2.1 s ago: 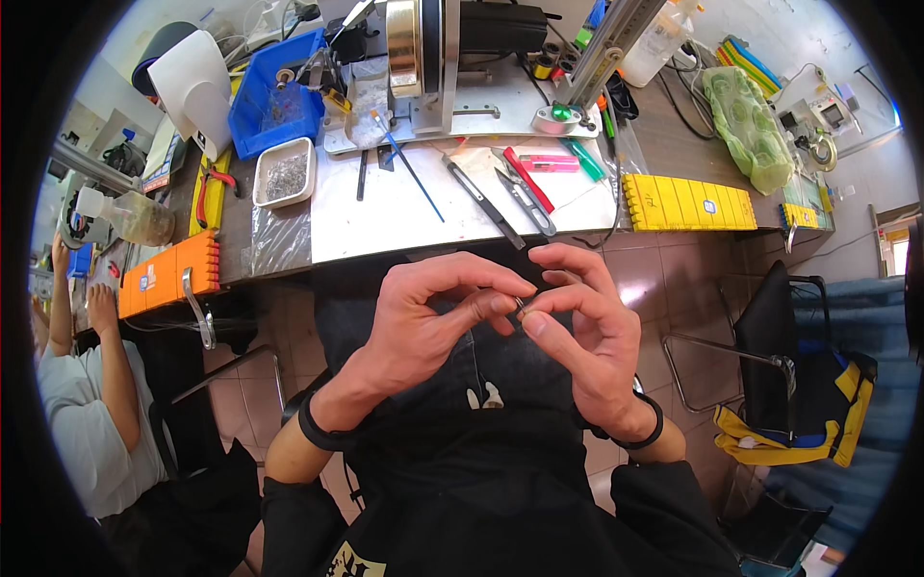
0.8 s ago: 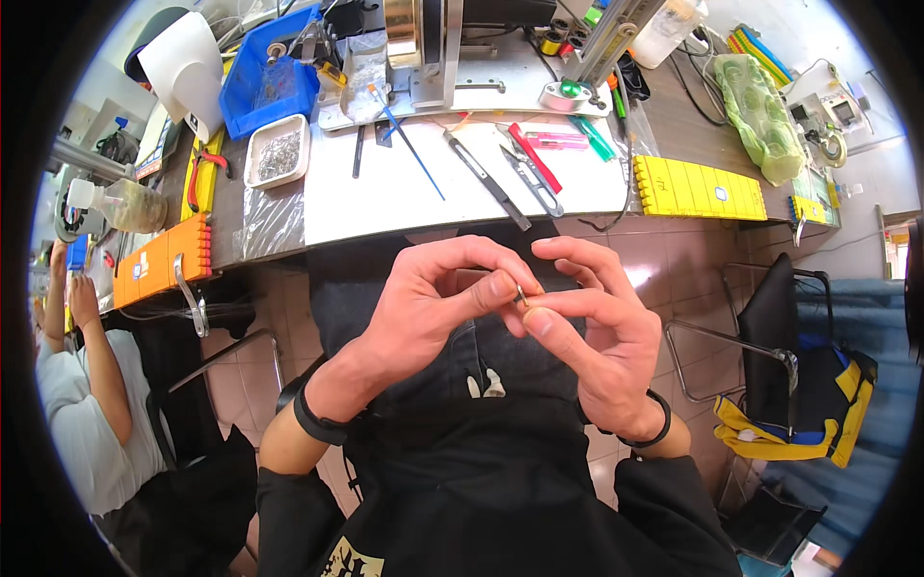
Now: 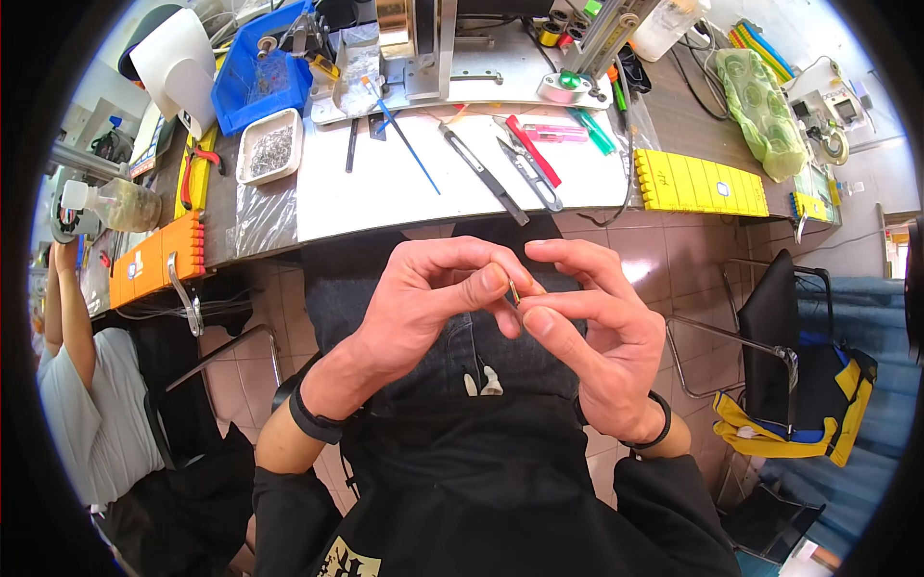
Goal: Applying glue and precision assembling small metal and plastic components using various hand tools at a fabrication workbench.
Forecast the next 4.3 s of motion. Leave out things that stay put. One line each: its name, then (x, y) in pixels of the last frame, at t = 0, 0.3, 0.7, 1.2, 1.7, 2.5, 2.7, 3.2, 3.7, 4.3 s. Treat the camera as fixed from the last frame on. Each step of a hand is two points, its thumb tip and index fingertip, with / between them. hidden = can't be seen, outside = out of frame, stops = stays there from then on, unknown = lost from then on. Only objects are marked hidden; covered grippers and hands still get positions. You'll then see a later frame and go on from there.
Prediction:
small thin metal pin: (514, 293) (513, 294) (513, 289) (574, 253) (716, 234) (659, 216) (659, 216) (652, 215) (653, 218) (647, 213)
right hand: (528, 325)/(526, 305) (526, 321)/(523, 304) (527, 314)/(520, 300) (593, 274)/(587, 263) (719, 248)/(709, 240) (668, 227)/(659, 223) (667, 227)/(658, 222) (659, 226)/(652, 220) stops

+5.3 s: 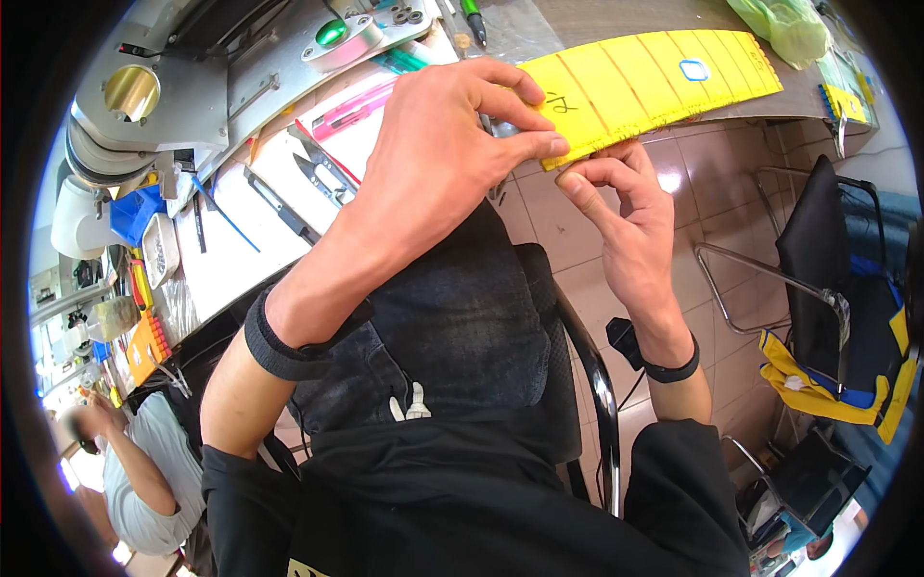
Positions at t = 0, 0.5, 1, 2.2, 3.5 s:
left hand: (545, 140)/(543, 119) (547, 144)/(546, 122) (530, 161)/(534, 126) (517, 177)/(540, 156) (395, 157)/(403, 132)
right hand: (563, 184)/(565, 176) (568, 201)/(572, 196) (638, 195)/(644, 178) (583, 171)/(584, 155) (686, 175)/(688, 152)

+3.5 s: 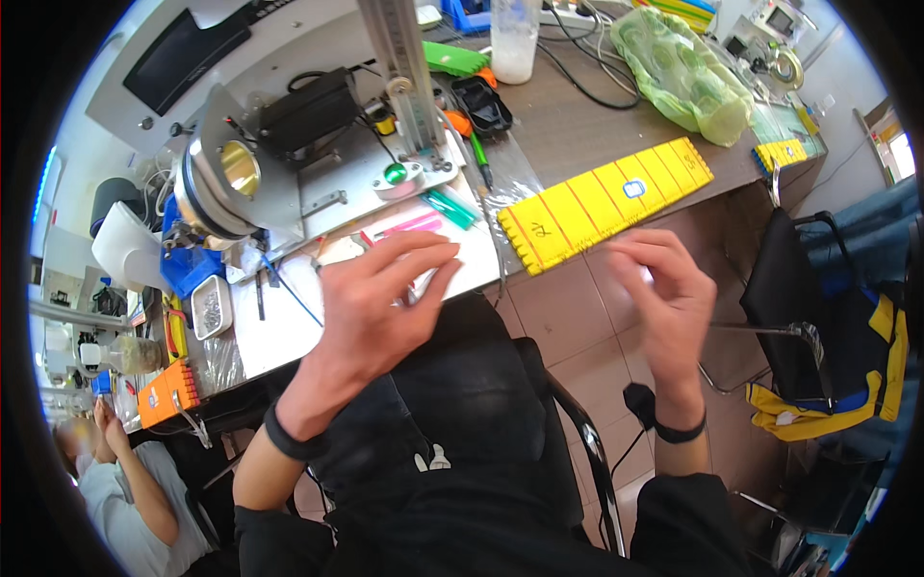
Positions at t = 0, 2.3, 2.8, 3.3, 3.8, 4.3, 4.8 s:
right hand: (617, 268)/(617, 254) (727, 374)/(729, 374) (865, 327)/(868, 323) (407, 128)/(460, 111) (205, 297)/(220, 313) (208, 230)/(211, 244) (206, 240)/(212, 251)

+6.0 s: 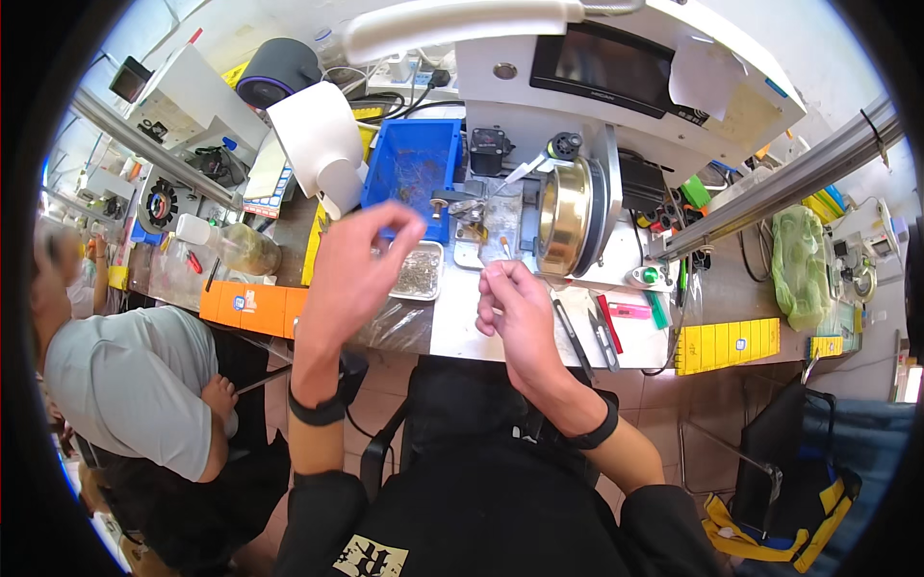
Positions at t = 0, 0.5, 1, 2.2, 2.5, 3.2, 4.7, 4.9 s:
thin metal needle piece: (507, 252) (499, 257) (501, 260) (486, 303) (486, 307) (474, 294) (475, 244) (480, 231)
left hand: (423, 230)/(419, 230) (417, 280)/(413, 270) (409, 274)/(409, 262) (475, 316)/(478, 295) (475, 320)/(478, 302) (463, 300)/(459, 291) (476, 183)/(465, 177) (437, 183)/(429, 179)
right hand: (493, 265)/(485, 275) (500, 273)/(492, 285) (497, 279)/(488, 291) (500, 293)/(488, 307) (498, 298)/(489, 315) (478, 295)/(470, 296) (477, 247)/(472, 251) (498, 213)/(491, 215)

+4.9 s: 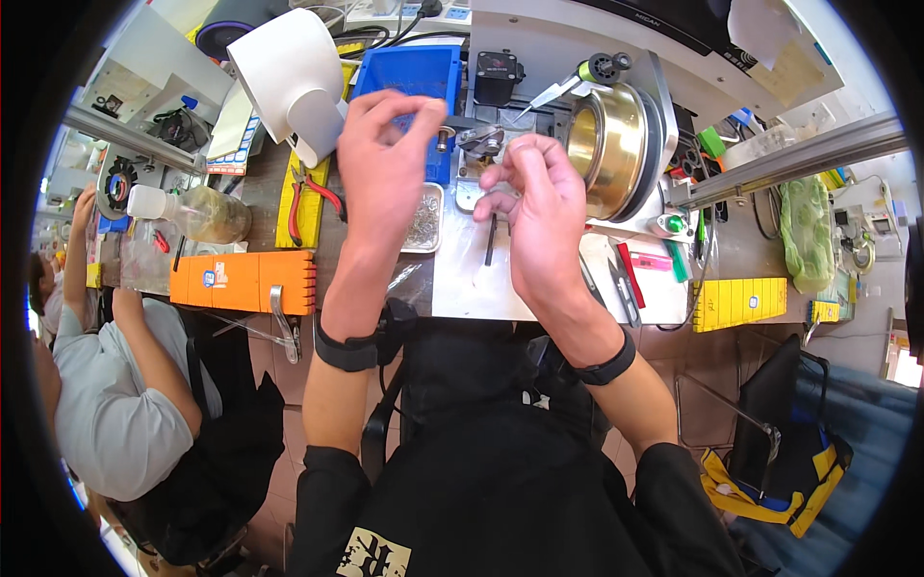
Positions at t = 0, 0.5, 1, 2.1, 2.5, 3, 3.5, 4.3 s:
thin metal needle piece: (498, 164) (509, 133) stops
left hand: (442, 108)/(430, 105) (481, 185)/(463, 153) (473, 178)/(467, 164) (472, 173)/(464, 162) (470, 173)/(465, 166) (473, 171)/(466, 170) (486, 162)/(471, 175) (476, 175)/(467, 169)
right hand: (520, 142)/(511, 145) (519, 120)/(521, 131) (516, 125)/(513, 135) (521, 130)/(510, 129) (524, 130)/(515, 132) (521, 131)/(514, 131) (516, 124)/(512, 131) (527, 137)/(515, 137)

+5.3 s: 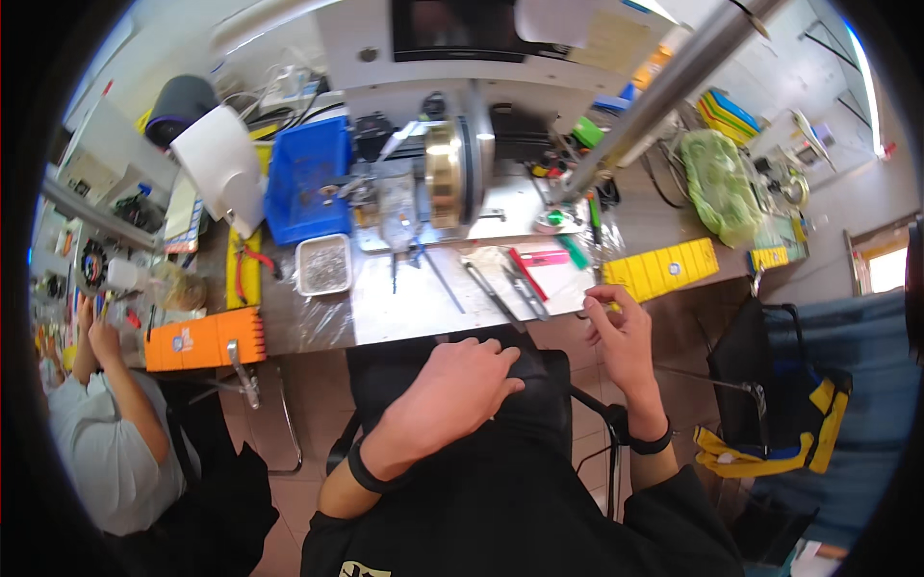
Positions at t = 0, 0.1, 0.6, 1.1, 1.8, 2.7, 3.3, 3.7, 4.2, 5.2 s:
left hand: (519, 387)/(513, 357) (545, 380)/(545, 356) (568, 351)/(583, 339) (567, 350)/(578, 340) (590, 348)/(602, 335) (456, 285)/(486, 279) (387, 321)/(393, 328) (353, 308)/(364, 311) (356, 310)/(367, 312) (353, 300)/(356, 305)
right hand: (593, 306)/(594, 300) (630, 314)/(637, 306) (635, 310)/(637, 307) (627, 312)/(631, 312) (626, 339)/(629, 335) (479, 342)/(476, 310) unknown

